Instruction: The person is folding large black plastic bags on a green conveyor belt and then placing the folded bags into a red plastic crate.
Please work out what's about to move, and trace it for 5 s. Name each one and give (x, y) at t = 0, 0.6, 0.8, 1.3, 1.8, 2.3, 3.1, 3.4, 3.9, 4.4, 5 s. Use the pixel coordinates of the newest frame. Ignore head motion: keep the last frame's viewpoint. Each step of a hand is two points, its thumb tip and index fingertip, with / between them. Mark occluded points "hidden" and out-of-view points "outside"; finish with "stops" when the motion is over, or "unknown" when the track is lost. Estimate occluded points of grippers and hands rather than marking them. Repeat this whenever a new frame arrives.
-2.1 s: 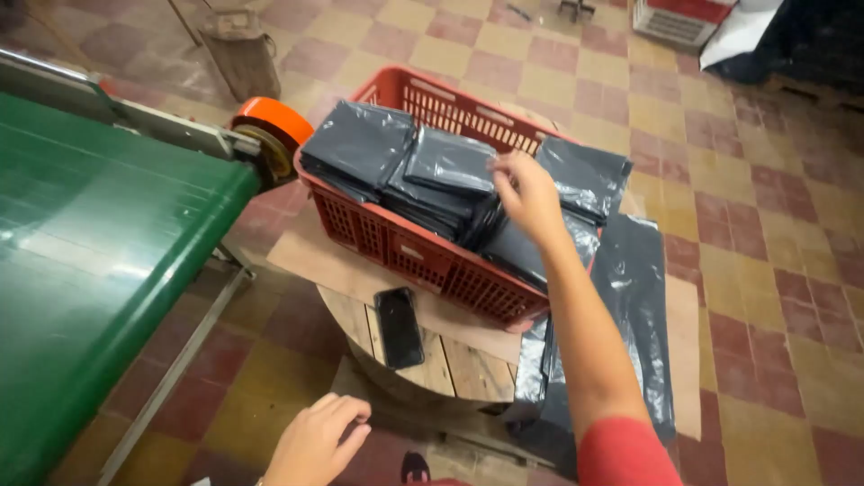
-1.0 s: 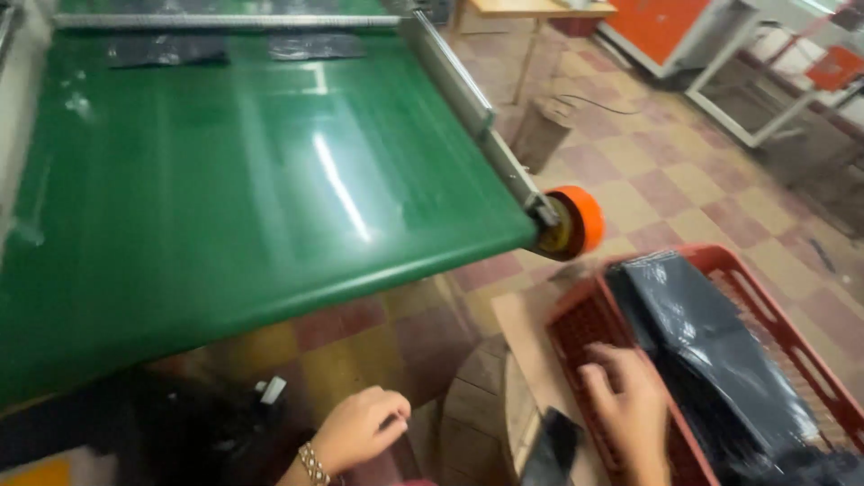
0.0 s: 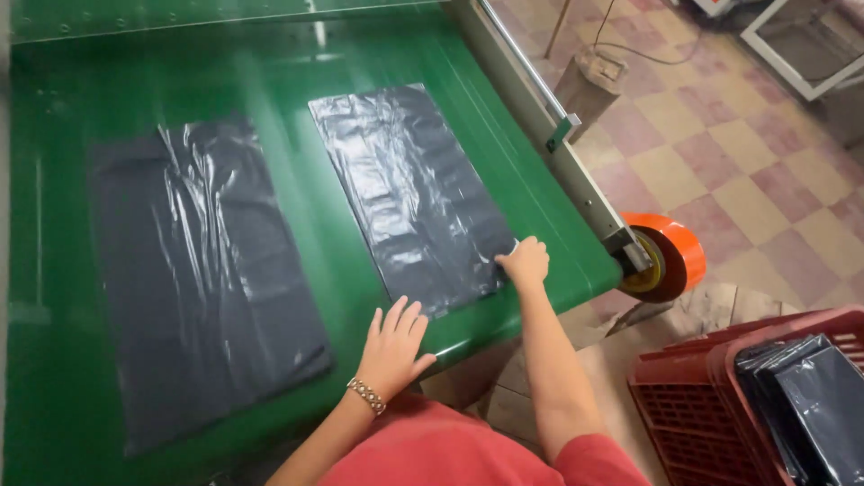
black plastic bag: (412, 196) (416, 206) (423, 208) (445, 225) (420, 212) (414, 213) (425, 227) (437, 220) (431, 227) (460, 238) (458, 234)
left hand: (431, 358)/(423, 319) (444, 347)/(431, 314) (451, 352)/(431, 314) (430, 359)/(422, 347) (354, 178)/(345, 178) (386, 185)/(374, 180) (347, 247)/(341, 244) (446, 245)/(431, 213) (403, 290)/(394, 273) (424, 208)/(425, 239) (336, 339)/(302, 312)
right hand: (494, 257)/(527, 248) (504, 275)/(520, 273) (508, 265)/(513, 264) (544, 266)/(543, 248) (475, 133)/(454, 160) (430, 171)/(435, 156) (492, 234)/(486, 227) (408, 228)/(403, 197) (439, 231)/(438, 196) (478, 255)/(471, 256) (392, 309)/(379, 304)

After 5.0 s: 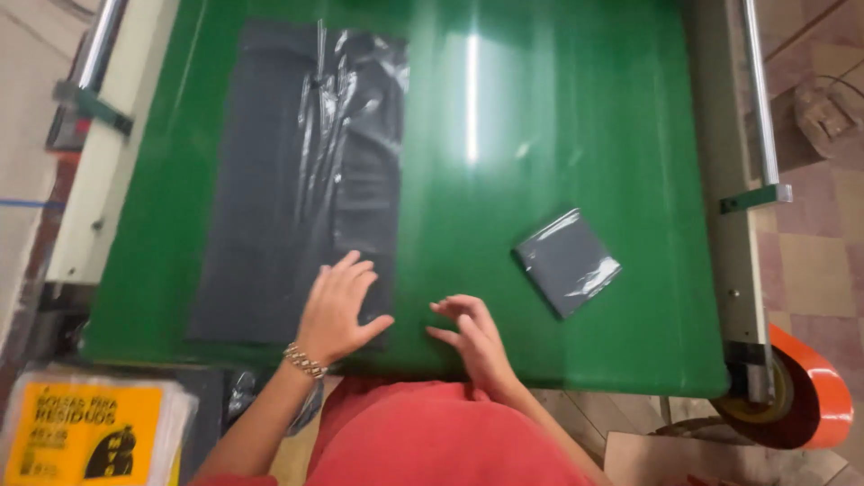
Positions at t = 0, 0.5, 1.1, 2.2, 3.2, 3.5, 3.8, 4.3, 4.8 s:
black plastic bag: (308, 182) (310, 192) (304, 188) (345, 195) (327, 219) (327, 218) (328, 250) (361, 238) (444, 267)
left hand: (394, 318)/(374, 275) (357, 342)/(353, 317) (243, 319)/(259, 297) (283, 117)/(267, 93) (243, 207)/(212, 169) (252, 249)/(248, 241) (326, 261)/(325, 264) (326, 212)/(307, 209) (425, 250)/(411, 239)
right hand: (461, 317)/(449, 301) (390, 317)/(392, 283) (367, 301)/(342, 297) (401, 145)/(422, 118) (387, 258)/(377, 254) (350, 274)/(338, 243) (310, 304)/(300, 294) (375, 254)/(375, 256) (467, 287)/(511, 261)

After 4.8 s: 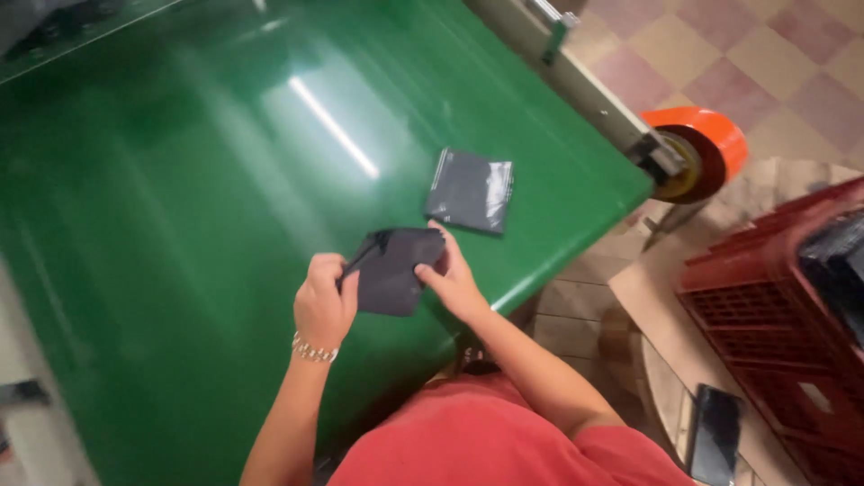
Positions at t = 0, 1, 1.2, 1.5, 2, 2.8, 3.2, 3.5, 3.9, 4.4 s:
red plastic crate: (790, 324) (790, 324) (790, 324) (790, 324) (790, 324) (790, 324) (790, 324) (790, 324) (838, 326) (807, 331)
black plastic bag: (470, 192) (464, 200) (491, 208) (518, 292) (553, 379) outside (862, 307) (835, 308) outside outside
black plastic bag: (391, 270) (455, 206) (482, 208) (501, 293) (539, 376) outside (859, 307) (834, 308) outside outside
left hand: (358, 270)/(341, 271) (449, 181)/(435, 171) (479, 192)/(480, 177) (518, 285)/(530, 273) (561, 369)/(577, 362) outside outside outside (767, 240)/(767, 221) (766, 231)/(765, 214)
right hand: (416, 269)/(432, 223) (484, 195)/(510, 144) (491, 206)/(513, 141) (542, 308)/(544, 259) (578, 413)/(581, 383) outside outside (861, 313)/(845, 310) outside outside

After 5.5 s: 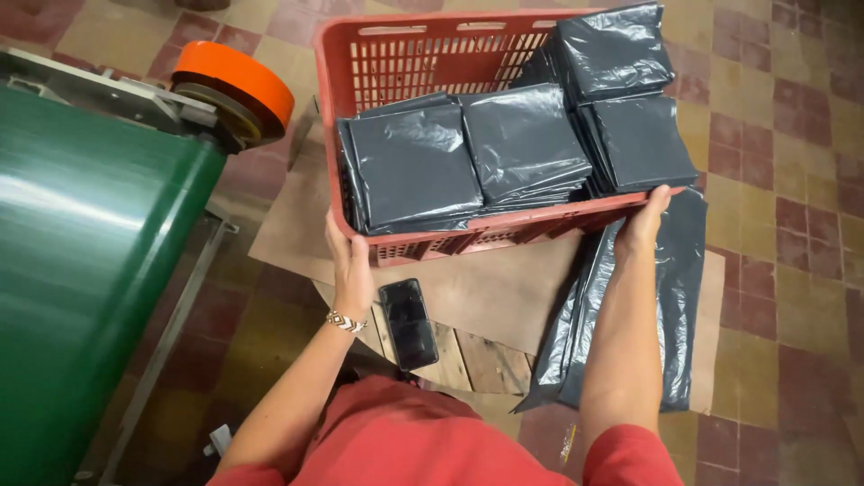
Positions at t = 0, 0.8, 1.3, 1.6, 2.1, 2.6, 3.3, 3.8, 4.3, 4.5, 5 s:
red plastic crate: (493, 142) (493, 162) (489, 156) (481, 164) (494, 172) (482, 187) (494, 181) (465, 184) stops
black smartphone: (408, 324) (394, 321) (453, 349) (453, 349) (453, 349) (453, 349) (453, 349) hidden hidden hidden hidden
black plastic bag: hidden hidden hidden hidden (80, 320) (80, 320) (80, 320) outside outside outside outside
left hand: (359, 238)/(331, 212) (344, 122)/(328, 100) (336, 130)/(322, 96) (351, 188)/(317, 151) (368, 222)/(326, 177) (368, 264)/(333, 226) (343, 260)/(322, 234) (103, 418)/(21, 371) (40, 399)/(25, 388) outside outside
right hand: (668, 176)/(667, 188) (372, 330)/(422, 289) (534, 257)/(549, 245) (538, 221)/(575, 219) (550, 229)/(571, 218) (556, 243)/(576, 224) (551, 248)/(565, 225) (129, 267)/(151, 222) (144, 260)/(174, 230) (37, 248)/(43, 211) outside

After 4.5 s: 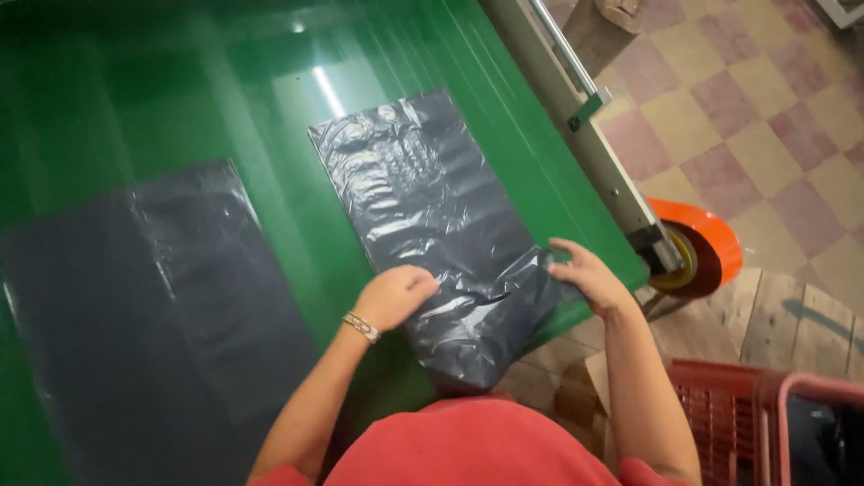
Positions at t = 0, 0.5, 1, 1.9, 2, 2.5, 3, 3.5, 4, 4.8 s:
black plastic bag: (435, 236) (399, 180) (405, 175) (427, 188) (423, 194) (425, 183) (449, 227) stops
black plastic bag: (155, 331) (155, 331) (155, 331) (155, 331) (155, 331) (155, 331) (155, 331) (155, 331) (209, 338) (235, 318)
left hand: (438, 282)/(437, 285) (334, 152)/(327, 169) (409, 161)/(393, 154) (430, 196)/(414, 167) (423, 201)/(401, 171) (392, 239)/(385, 241) (417, 211)/(420, 221) (433, 237)/(399, 219) (335, 471)/(281, 428) (301, 347)/(246, 308)
right hand: (546, 272)/(549, 241) (445, 103)/(441, 116) (422, 121)/(425, 110) (411, 191)/(402, 159) (404, 198)/(404, 163) (415, 236)/(398, 191) (464, 245)/(454, 239) (484, 270)/(487, 265) (346, 381)/(338, 364) (329, 384)/(347, 359)

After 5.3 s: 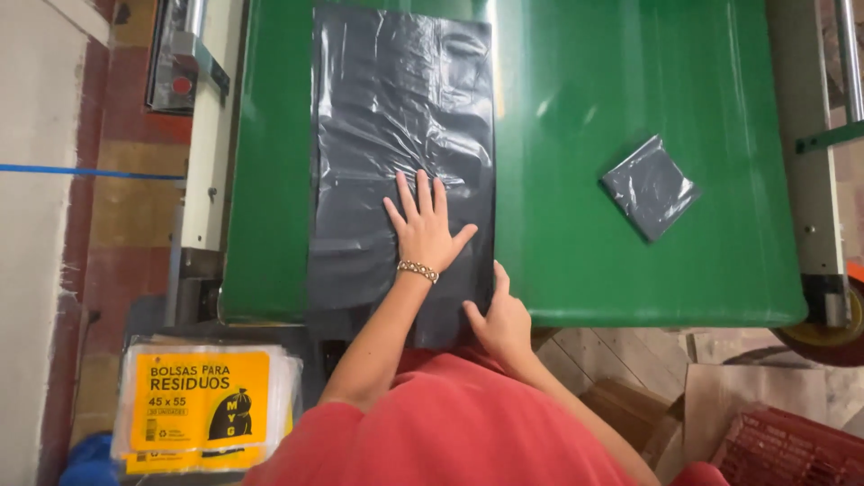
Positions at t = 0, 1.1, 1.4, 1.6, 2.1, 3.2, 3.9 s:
black plastic bag: (402, 182) (393, 122) (395, 137) (399, 131) (396, 135) (424, 162) (502, 171)
left hand: (475, 231)/(438, 183) (322, 51)/(312, 49) (330, 60)/(322, 41) (334, 38)/(322, 15) (299, 55)/(348, 67) (395, 119)/(405, 161) (533, 148)/(514, 139)
right hand: (466, 305)/(497, 267) (516, 90)/(488, 100) (481, 53)/(497, 26) (457, 65)/(475, 27) (469, 112)/(464, 100) (437, 201)/(430, 198) (542, 186)/(581, 161)

